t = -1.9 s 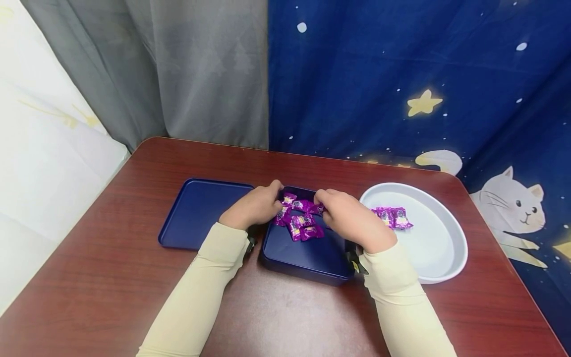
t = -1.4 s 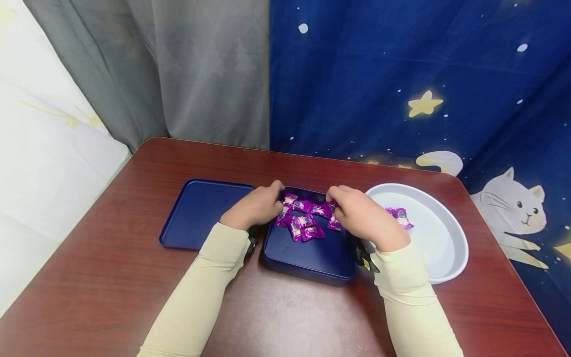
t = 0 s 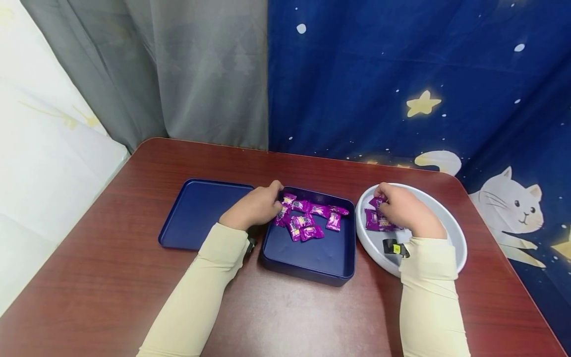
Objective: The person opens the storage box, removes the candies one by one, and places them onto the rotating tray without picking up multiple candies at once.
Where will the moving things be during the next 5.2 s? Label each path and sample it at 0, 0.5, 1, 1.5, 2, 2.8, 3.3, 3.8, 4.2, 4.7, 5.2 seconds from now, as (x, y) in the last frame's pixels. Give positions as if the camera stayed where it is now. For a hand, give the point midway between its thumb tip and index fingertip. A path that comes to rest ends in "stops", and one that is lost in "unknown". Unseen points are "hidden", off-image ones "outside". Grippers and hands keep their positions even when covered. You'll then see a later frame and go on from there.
purple wrapped candy: (378, 201) (392, 206) (386, 211) stops
right hand: (375, 201) (388, 205) (386, 209) (385, 204) (380, 197) (349, 194) (311, 210) (299, 221) (299, 234) (304, 239) (304, 235)

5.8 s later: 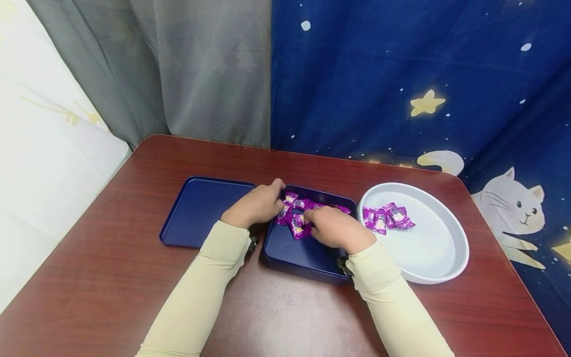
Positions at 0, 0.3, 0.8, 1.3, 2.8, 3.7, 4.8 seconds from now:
purple wrapped candy: (308, 230) (308, 230) (310, 228) (314, 223) (340, 207) (379, 203) (387, 211)
right hand: (304, 230) (303, 230) (306, 228) (310, 224) (336, 207) (375, 202) (385, 210)

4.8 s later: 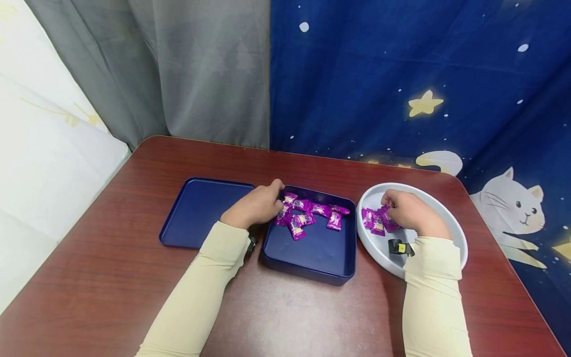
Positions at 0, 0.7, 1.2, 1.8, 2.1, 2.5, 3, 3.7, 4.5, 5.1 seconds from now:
purple wrapped candy: (303, 219) (303, 219) (303, 219) (303, 219) (303, 219) (303, 219) (303, 219) (305, 228) (308, 231) (310, 232)
right hand: (384, 210) (378, 202) (373, 199) (355, 197) (339, 200) (316, 208) (298, 218) (296, 226) (303, 234) (305, 233)

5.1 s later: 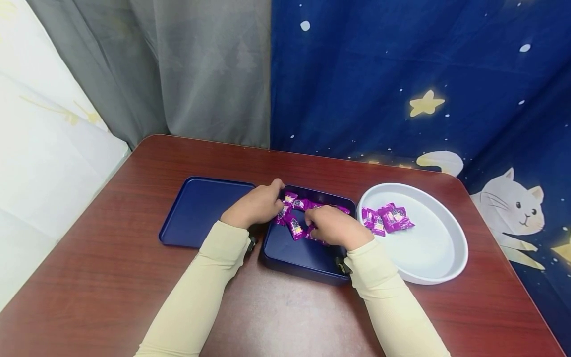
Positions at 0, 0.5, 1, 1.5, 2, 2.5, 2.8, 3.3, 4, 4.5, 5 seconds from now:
purple wrapped candy: (310, 232) (314, 228) (317, 224) (318, 221) (322, 218) (326, 215) (337, 213) (351, 209) (378, 204) (379, 209) (379, 210)
right hand: (305, 233) (309, 229) (309, 222) (312, 220) unknown

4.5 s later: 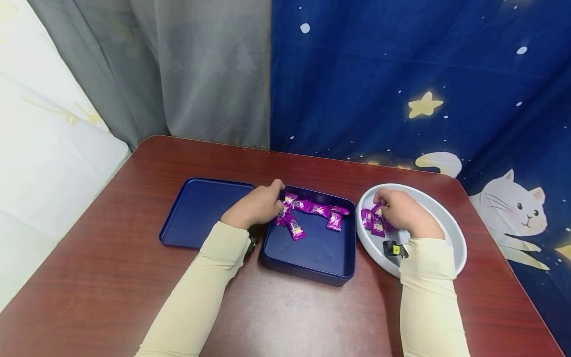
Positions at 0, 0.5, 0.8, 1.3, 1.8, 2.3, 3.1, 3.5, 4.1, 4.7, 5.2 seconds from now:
purple wrapped candy: (335, 221) (335, 221) (335, 221) (335, 221) (335, 221) (335, 221) (335, 221) (335, 221) hidden hidden (322, 225)
right hand: (376, 206) (378, 208) (378, 207) (373, 202) (371, 199) (361, 197) (334, 202) (321, 206) (315, 210) (313, 214) (315, 216)

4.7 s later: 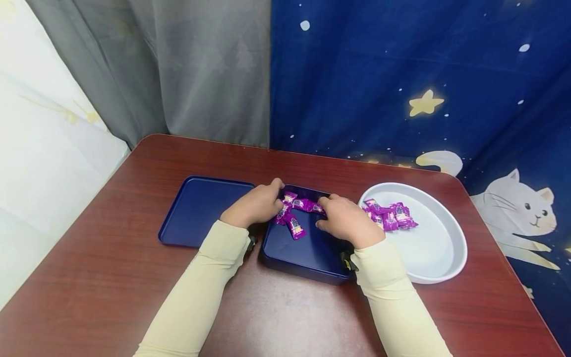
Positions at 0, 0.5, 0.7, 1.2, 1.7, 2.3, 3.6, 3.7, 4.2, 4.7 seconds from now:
purple wrapped candy: hidden hidden hidden hidden hidden hidden (317, 208) (317, 208) (321, 207) (337, 202)
right hand: (312, 213) (315, 215) (315, 217) (317, 220) (316, 220) (316, 216) (314, 205) (313, 206) (318, 203) (336, 199)

